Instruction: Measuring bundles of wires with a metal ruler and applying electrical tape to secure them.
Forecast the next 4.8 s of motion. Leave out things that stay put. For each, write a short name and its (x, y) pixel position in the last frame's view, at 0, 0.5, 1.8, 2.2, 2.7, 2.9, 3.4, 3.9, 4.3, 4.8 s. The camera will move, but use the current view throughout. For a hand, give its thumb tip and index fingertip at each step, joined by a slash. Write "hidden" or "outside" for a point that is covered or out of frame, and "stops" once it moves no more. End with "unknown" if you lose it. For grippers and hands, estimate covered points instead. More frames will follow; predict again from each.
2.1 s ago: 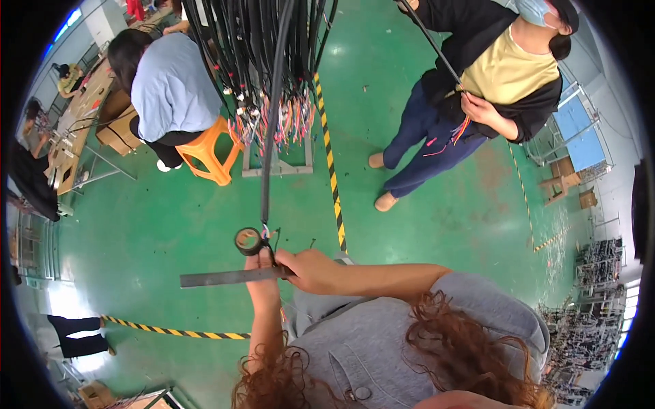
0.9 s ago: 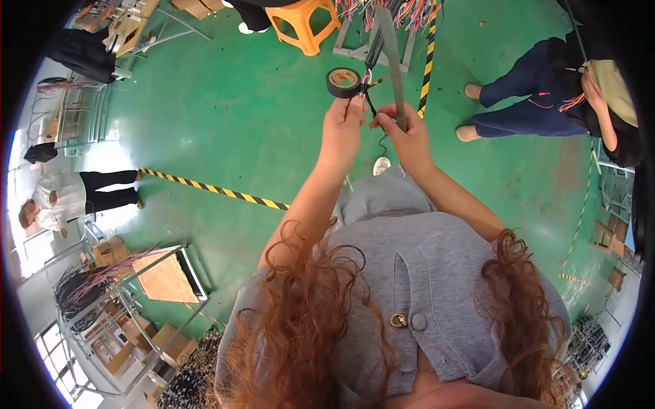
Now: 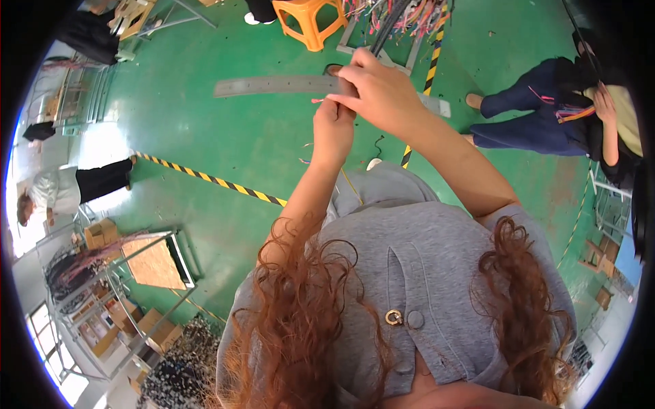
metal ruler: (327, 85) (419, 86) (435, 101) (444, 104) (436, 129) (443, 121) (472, 136) (435, 200) (435, 201) (448, 181)
black electrical tape roll: (335, 72) (398, 117) (407, 158) (409, 148) (394, 118) (390, 112) (404, 102) (448, 126) (455, 123) (471, 99)
black-sleeved bundle of colored wires: (370, 56) (383, 88) (404, 135) (411, 121) (415, 112) (419, 119) (422, 105) (465, 125) (470, 120) (471, 110)
left hand: (346, 103)/(351, 101) (364, 97)/(362, 104) (388, 135)/(381, 154) (390, 128)/(385, 129) (380, 129)/(387, 121) (391, 137)/(395, 134) (405, 121)/(406, 130) (452, 138)/(461, 151) (463, 136)/(467, 149) (479, 108)/(482, 123)
right hand: (342, 95)/(345, 78) (400, 109)/(390, 101) (414, 167)/(393, 132) (409, 161)/(405, 125) (405, 154)/(402, 131) (407, 131)/(411, 126) (454, 159)/(447, 155) (426, 223)/(415, 227) (428, 213)/(417, 218) (427, 193)/(420, 191)

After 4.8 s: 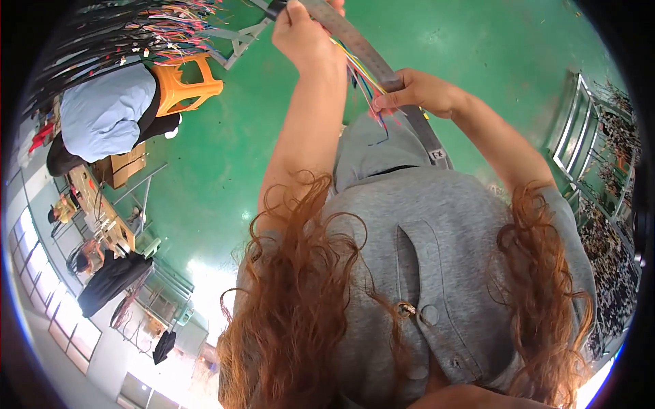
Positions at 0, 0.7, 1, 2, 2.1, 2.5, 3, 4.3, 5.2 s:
metal ruler: (381, 70) (389, 68) (381, 70) (349, 67) (348, 69) (343, 73) (352, 80) (361, 84) (363, 86)
black electrical tape roll: (275, 9) (262, 4) (254, 10) (256, 27) (254, 32) (249, 38) (233, 38) hidden hidden
black-sleeved bundle of colored wires: (292, 12) outside (279, 7) (256, 12) (254, 18) (247, 25) (275, 46) (303, 59) (317, 69)
left hand: (293, 0)/(315, 1) outside (267, 1)/outside (268, 21)/(282, 17) (266, 25)/(280, 20) (255, 30)/(264, 22) (243, 30)/(253, 24) (248, 25)/(261, 19) (249, 25)/(258, 23)
right hand: (379, 106)/(376, 108) (411, 114)/(383, 107) (409, 113)/(376, 105) (344, 90)/(342, 92) (346, 94)/(349, 96) (343, 91)/(345, 101) (347, 92)/(347, 103) (372, 106)/(355, 99) (369, 115)/(366, 115)

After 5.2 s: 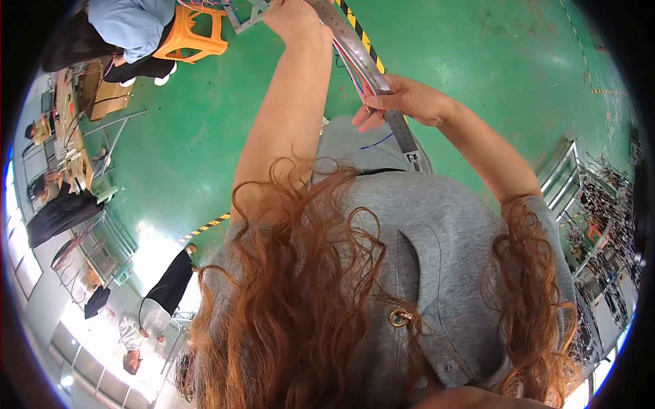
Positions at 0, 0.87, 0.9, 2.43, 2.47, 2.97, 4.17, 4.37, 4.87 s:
metal ruler: (370, 72) (358, 72) (357, 71) (269, 17) (277, 18) outside outside outside outside
black electrical tape roll: hidden (253, 5) (249, 8) (261, 65) (267, 66) (255, 38) (264, 28) (254, 44) (295, 16)
black-sleeved bundle of colored wires: (334, 43) outside outside (241, 47) (248, 47) (267, 29) (241, 36) (210, 57) (264, 25)
left hand: outside (269, 4)/(285, 1) (266, 6)/(282, 3) (231, 70)/(230, 69) (238, 70)/(235, 67) (270, 58)/(268, 49) (227, 47)/(259, 67) (197, 70)/(234, 87) (258, 52)/(254, 53)
right hand: (367, 99)/(362, 100) (362, 103)/(354, 106) (363, 97)/(354, 94) (258, 73)/(257, 58) (262, 71)/(264, 58) (249, 34)/(256, 20) (234, 20)/(236, 25) (232, 39)/(229, 40) (293, 25)/(295, 11)

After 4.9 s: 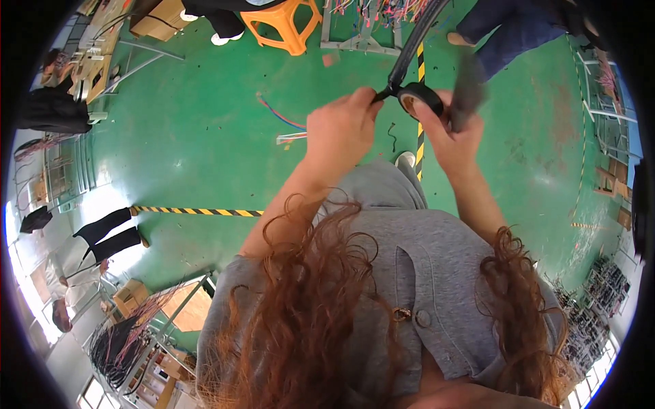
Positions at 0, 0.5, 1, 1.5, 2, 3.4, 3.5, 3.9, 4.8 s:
metal ruler: (466, 97) (437, 41) (444, 133) (441, 101) (458, 81) (434, 76) (412, 126) (447, 111) (432, 115)
black electrical tape roll: (421, 102) (365, 67) (370, 60) (410, 111) (388, 62) hidden hidden (440, 121) (443, 141)
black-sleeved bundle of colored wires: (392, 88) (393, 75) (381, 79) (390, 117) (401, 85) (428, 68) (385, 42) (417, 65) (377, 43)
left hand: (375, 104)/(369, 101) (389, 90)/(400, 102) (371, 75)/(383, 91) (373, 113)/(381, 148) (393, 106)/(391, 95) (420, 70)/(417, 75) (387, 46)/(388, 54) (412, 57)/(425, 70) (379, 42)/(374, 52)
right hand: (416, 108)/(421, 97) (428, 62)/(417, 62) (418, 124)/(419, 108) (405, 133)/(376, 98) (436, 114)/(409, 100) (434, 82)/(437, 86) (409, 123)/(411, 120) (433, 105)/(422, 111) (429, 127)/(426, 143)

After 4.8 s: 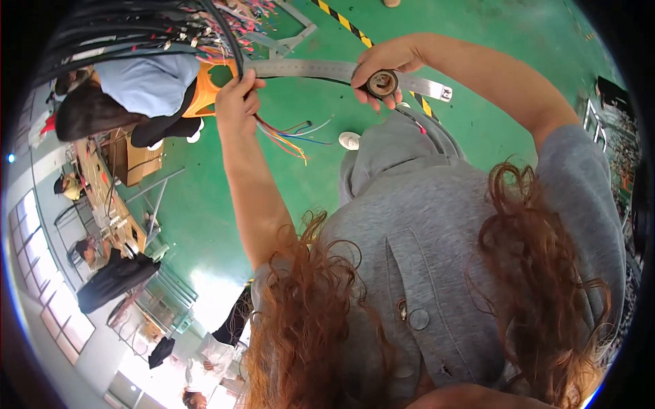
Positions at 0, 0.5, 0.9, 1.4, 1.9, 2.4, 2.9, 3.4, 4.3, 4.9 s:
metal ruler: (348, 73) (350, 68) (378, 16) (348, 69) (347, 79) (349, 74) (372, 94) (356, 87) (372, 42) (280, 79)
black electrical tape roll: (382, 83) (399, 77) (392, 37) (394, 103) (371, 106) (379, 107) (367, 98) (381, 103) (381, 73) (277, 62)
black-sleeved bundle of colored wires: (243, 78) (236, 76) (246, 92) (246, 84) (260, 64) (271, 57) (283, 58) (296, 56) (292, 48) (267, 83)
left hand: (249, 69)/(256, 78) (238, 76)/(245, 82) (276, 98)/(291, 107) (303, 109)/(318, 117) (316, 89)/(332, 96) (330, 91)/(341, 92) (346, 93)/(355, 93) (350, 94)/(357, 94) (364, 134)/(361, 133) (329, 184)/(320, 172)
right hand: (356, 86)/(369, 100) (375, 83)/(389, 93) (379, 22)/(369, 28) (379, 91)/(378, 98) (359, 104)/(359, 103) (364, 95)/(363, 102) (360, 107)/(364, 103) (374, 110)/(376, 110) (362, 68)/(359, 68) (244, 42)/(249, 58)

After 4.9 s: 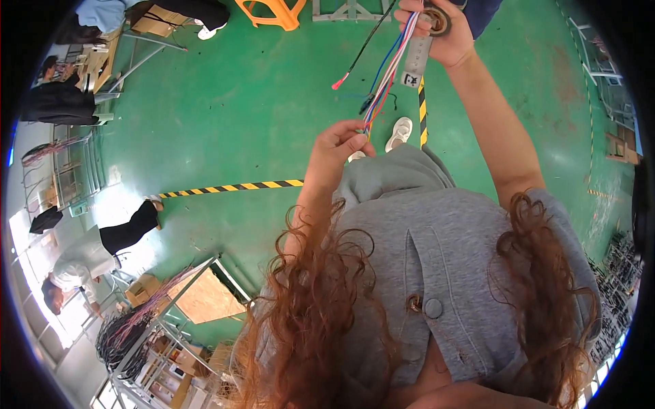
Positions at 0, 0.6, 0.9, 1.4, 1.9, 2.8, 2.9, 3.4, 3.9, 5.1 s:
metal ruler: (423, 31) (428, 27) (436, 27) (420, 13) (406, 1) hidden hidden hidden (420, 54) (575, 127)
black electrical tape roll: (435, 20) (437, 19) (443, 20) outside outside outside outside outside (412, 40) (544, 123)
black-sleeved bundle of colored wires: (411, 22) (411, 21) (416, 20) outside outside outside outside outside (391, 14) (450, 18)
left hand: (363, 136)/(360, 121) (339, 128)/(356, 117) (330, 115)/(337, 108) (475, 129)/(463, 127) (457, 103)/(444, 107) (436, 78)/(423, 93) (442, 79)/(428, 91) (444, 82)/(430, 98) (348, 95)/(352, 99) (452, 99)/(453, 112)
right hand: outside outside outside outside outside outside outside outside (389, 14)/(388, 28) (566, 118)/(549, 109)

